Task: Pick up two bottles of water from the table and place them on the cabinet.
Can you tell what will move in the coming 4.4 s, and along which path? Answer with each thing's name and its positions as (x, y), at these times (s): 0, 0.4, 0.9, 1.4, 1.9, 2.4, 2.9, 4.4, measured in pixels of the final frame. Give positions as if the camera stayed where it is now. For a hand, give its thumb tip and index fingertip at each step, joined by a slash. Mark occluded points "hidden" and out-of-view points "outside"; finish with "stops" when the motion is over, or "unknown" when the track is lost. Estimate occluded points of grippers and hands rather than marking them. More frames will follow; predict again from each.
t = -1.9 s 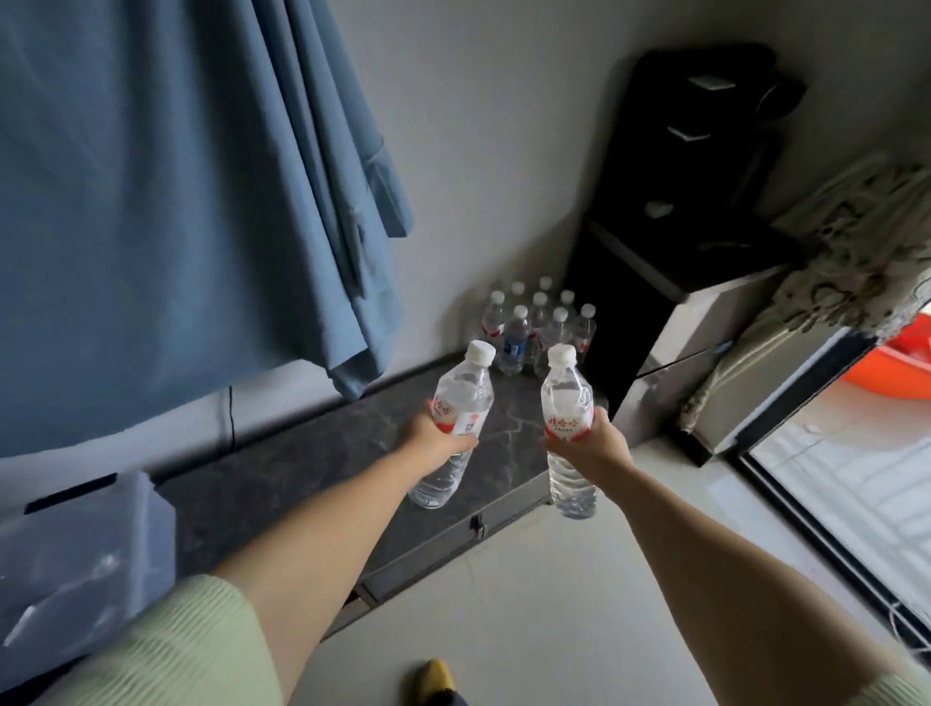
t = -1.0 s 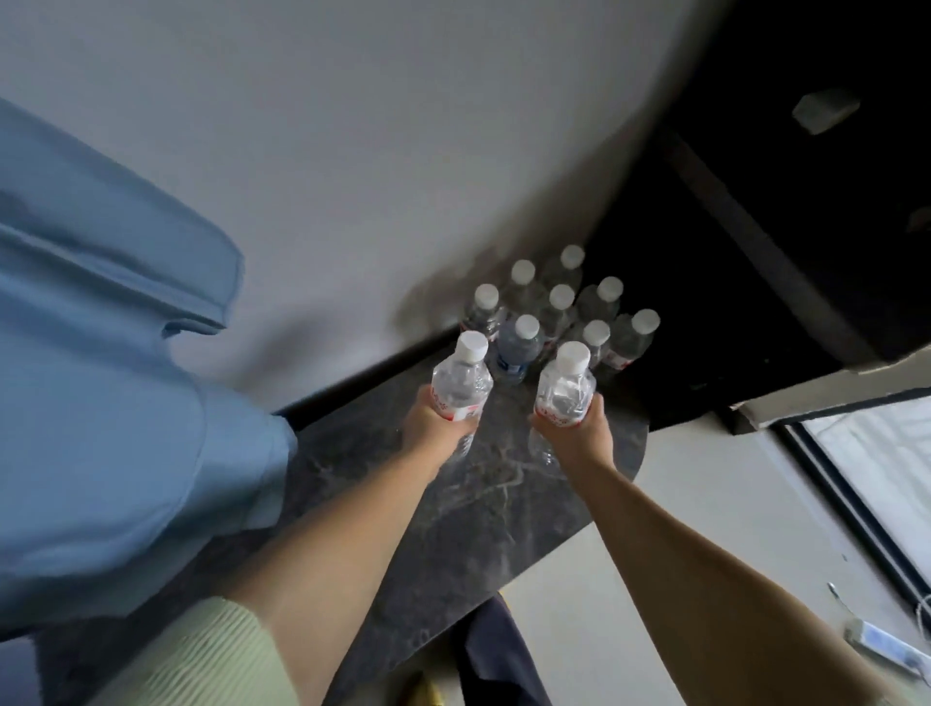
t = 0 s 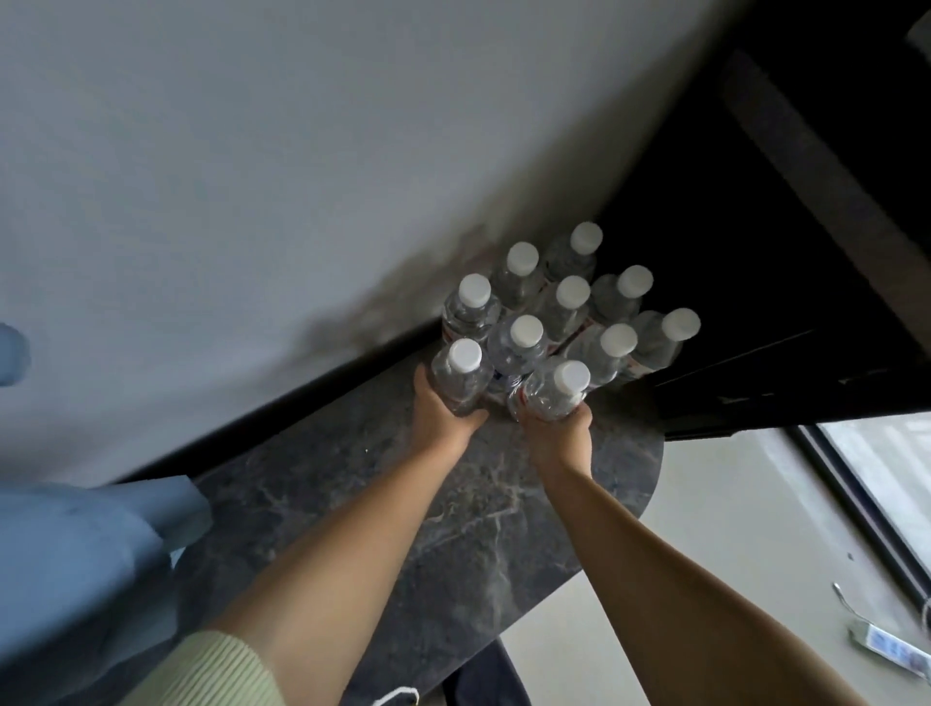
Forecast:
left hand: (488, 412)/(427, 367) (481, 465)/(432, 387) outside/(294, 593) outside outside unknown
right hand: (518, 400)/(560, 398) (546, 455)/(608, 421) outside/(544, 561) outside outside unknown

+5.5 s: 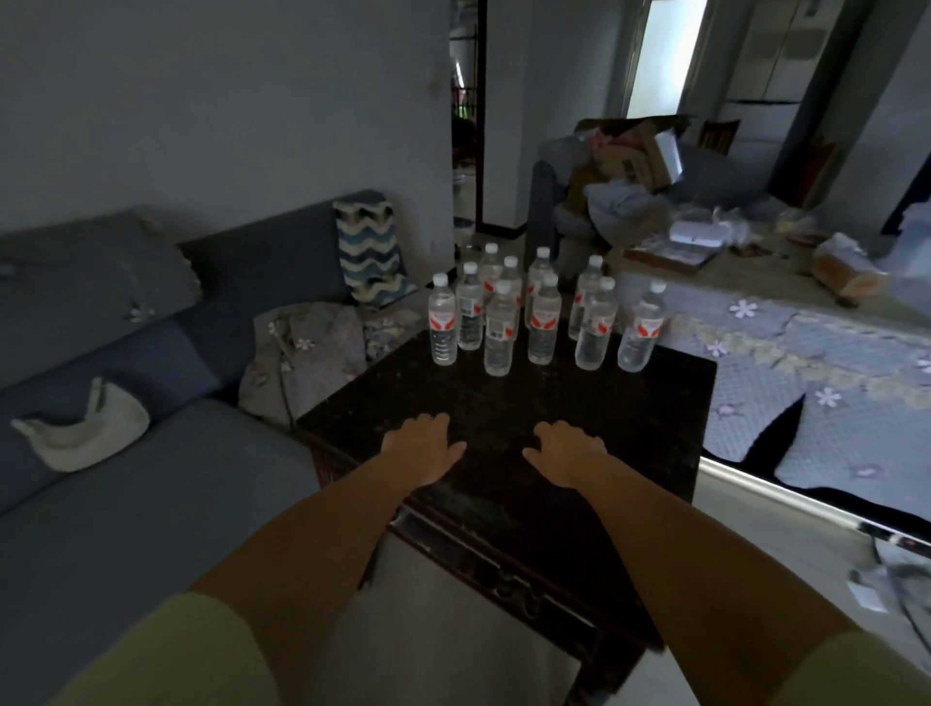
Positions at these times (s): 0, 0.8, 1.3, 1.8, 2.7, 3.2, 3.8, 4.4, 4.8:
clear water bottle with white cap and red label: (442, 320) (442, 320) (446, 322) (448, 329) (513, 381) (612, 413) (808, 682) hidden hidden
clear water bottle with white cap and red label: (499, 329) (499, 329) (502, 326) (502, 335) (579, 397) (695, 479) outside hidden hidden
left hand: (463, 442)/(443, 423) (453, 338)/(428, 333) (457, 328)/(446, 325) (461, 332)/(448, 325) (535, 386)/(520, 371) (630, 431)/(634, 409) outside/(879, 695) unknown
right hand: (523, 448)/(538, 430) (488, 350)/(510, 346) (482, 334)/(509, 321) (484, 342)/(509, 329) (555, 398)/(587, 389) (658, 463)/(723, 478) outside unknown

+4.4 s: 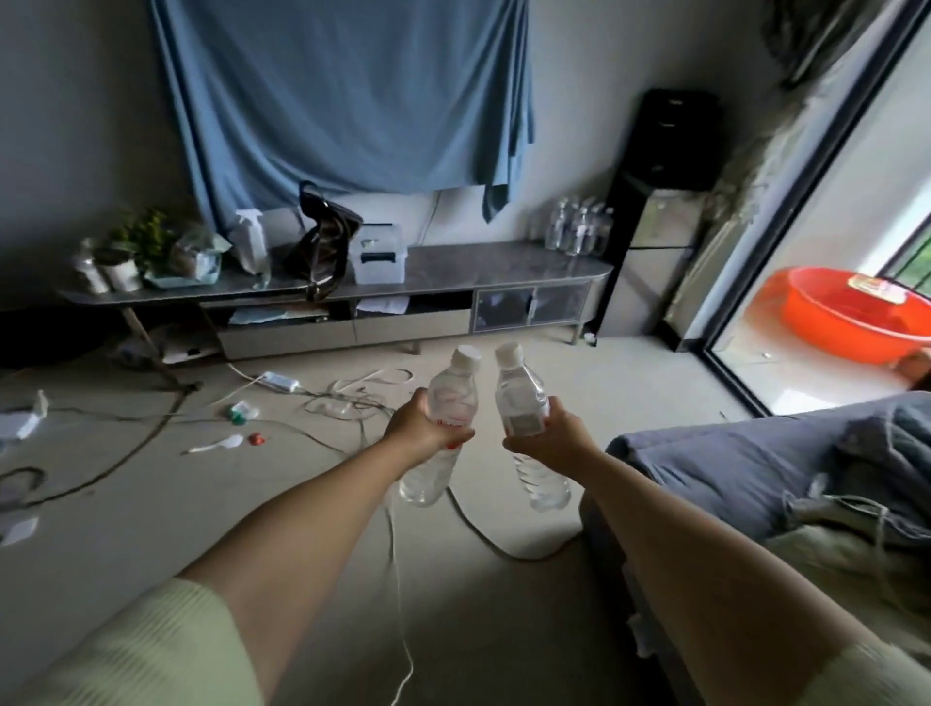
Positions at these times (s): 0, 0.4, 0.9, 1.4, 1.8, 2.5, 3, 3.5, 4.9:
clear water bottle with white cap and red label: (442, 425) (503, 377) (515, 311) (565, 265) (575, 247) (582, 212) (606, 206) (597, 214) (599, 235)
clear water bottle with white cap and red label: (529, 426) (576, 389) (583, 334) (623, 281) (627, 257) (625, 225) (645, 209) (634, 213) (615, 240)
left hand: (477, 432)/(450, 404) (530, 386)/(514, 363) (539, 319)/(525, 302) (586, 271)/(574, 262) (593, 254)/(585, 248) (594, 220)/(589, 209) (620, 206)/(605, 204) (608, 214)/(596, 214) (607, 236)/(590, 233)
right hand: (501, 442)/(534, 412) (551, 397)/(581, 382) (563, 340)/(588, 330) (605, 286)/(622, 279) (612, 264)/(623, 256) (612, 228)/(622, 226) (635, 210)/(646, 212) (625, 214)/(633, 216) (606, 242)/(619, 243)

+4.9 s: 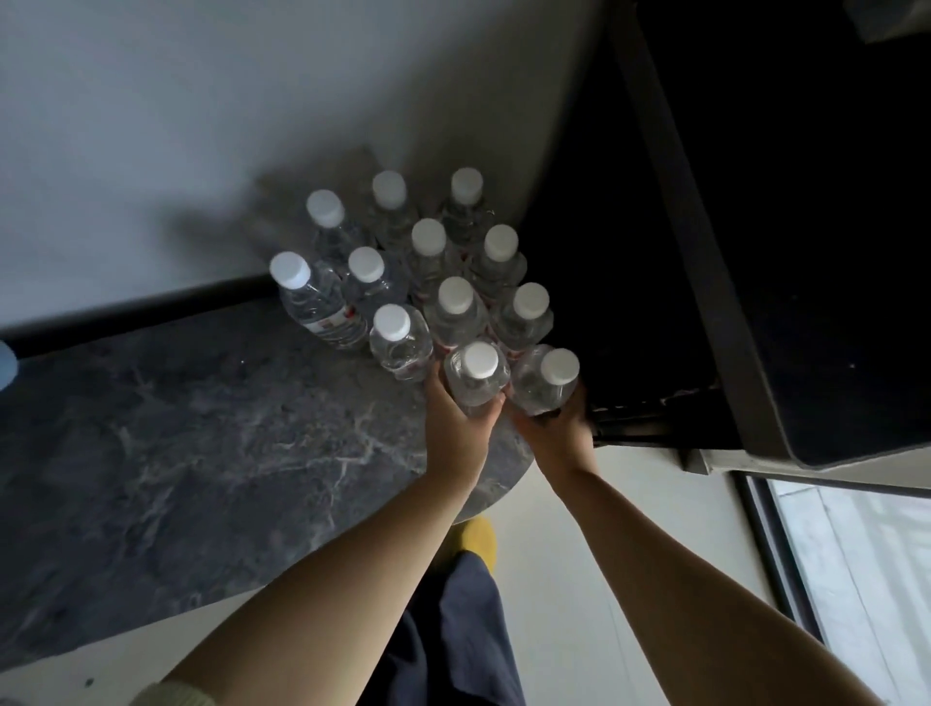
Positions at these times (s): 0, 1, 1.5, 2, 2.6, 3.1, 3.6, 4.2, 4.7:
left hand: (504, 395)/(442, 357) (135, 142)/(98, 97) outside unknown
right hand: (504, 402)/(564, 365) (454, 189)/(494, 130) (325, 50)/(370, 19) outside unknown

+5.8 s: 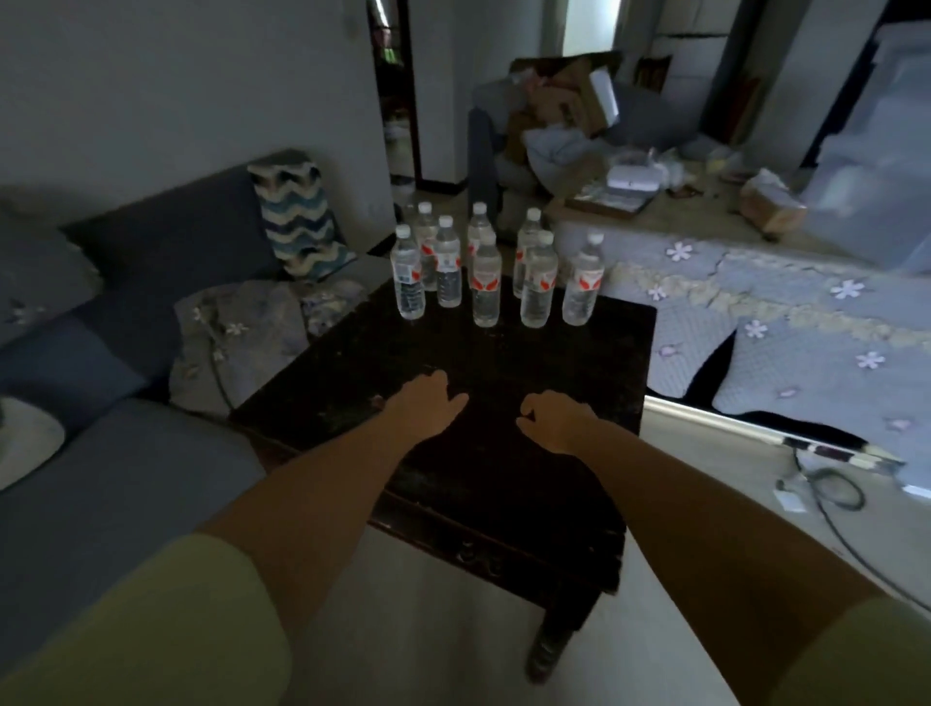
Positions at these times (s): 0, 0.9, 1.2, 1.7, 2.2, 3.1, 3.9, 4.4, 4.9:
clear water bottle with white cap and red label: (538, 280) (538, 280) (538, 280) (543, 279) (540, 303) (542, 367) outside outside hidden
clear water bottle with white cap and red label: (583, 280) (583, 280) (583, 280) (586, 275) (578, 299) (615, 400) outside hidden hidden
left hand: (465, 393)/(442, 387) (542, 314)/(520, 307) (548, 300)/(513, 289) (556, 292)/(534, 280) (559, 303)/(536, 306) (548, 381)/(548, 365) outside outside unknown
right hand: (516, 416)/(524, 409) (583, 323)/(589, 328) (574, 302)/(605, 295) (566, 282)/(594, 279) (562, 308)/(580, 297) (594, 391)/(630, 395) outside unknown

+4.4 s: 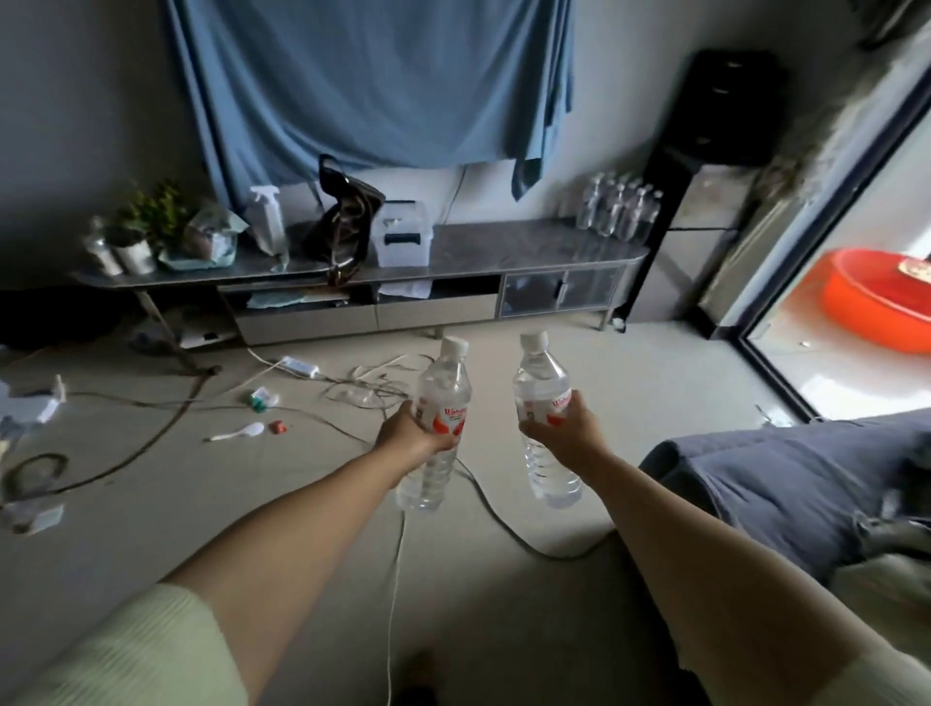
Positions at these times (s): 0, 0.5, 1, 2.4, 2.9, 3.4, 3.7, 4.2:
clear water bottle with white cap and red label: (436, 424) (508, 320) (574, 276) (593, 191) (602, 200) (598, 216) (597, 222) (606, 196)
clear water bottle with white cap and red label: (547, 419) (600, 330) (647, 293) (640, 200) (635, 204) (623, 222) (622, 227) (624, 205)
left hand: (463, 438)/(435, 413) (525, 332)/(507, 318) (588, 286)/(576, 278) (603, 194)/(593, 195) (611, 201)/(596, 205) (608, 218)/(593, 218) (606, 223)/(591, 223) (613, 198)/(597, 193)
right hand: (521, 424)/(549, 405) (578, 330)/(602, 324) (629, 291)/(649, 288) (629, 197)/(640, 201) (625, 201)/(636, 206) (615, 220)/(627, 225) (613, 223)/(625, 232) (624, 208)/(637, 211)

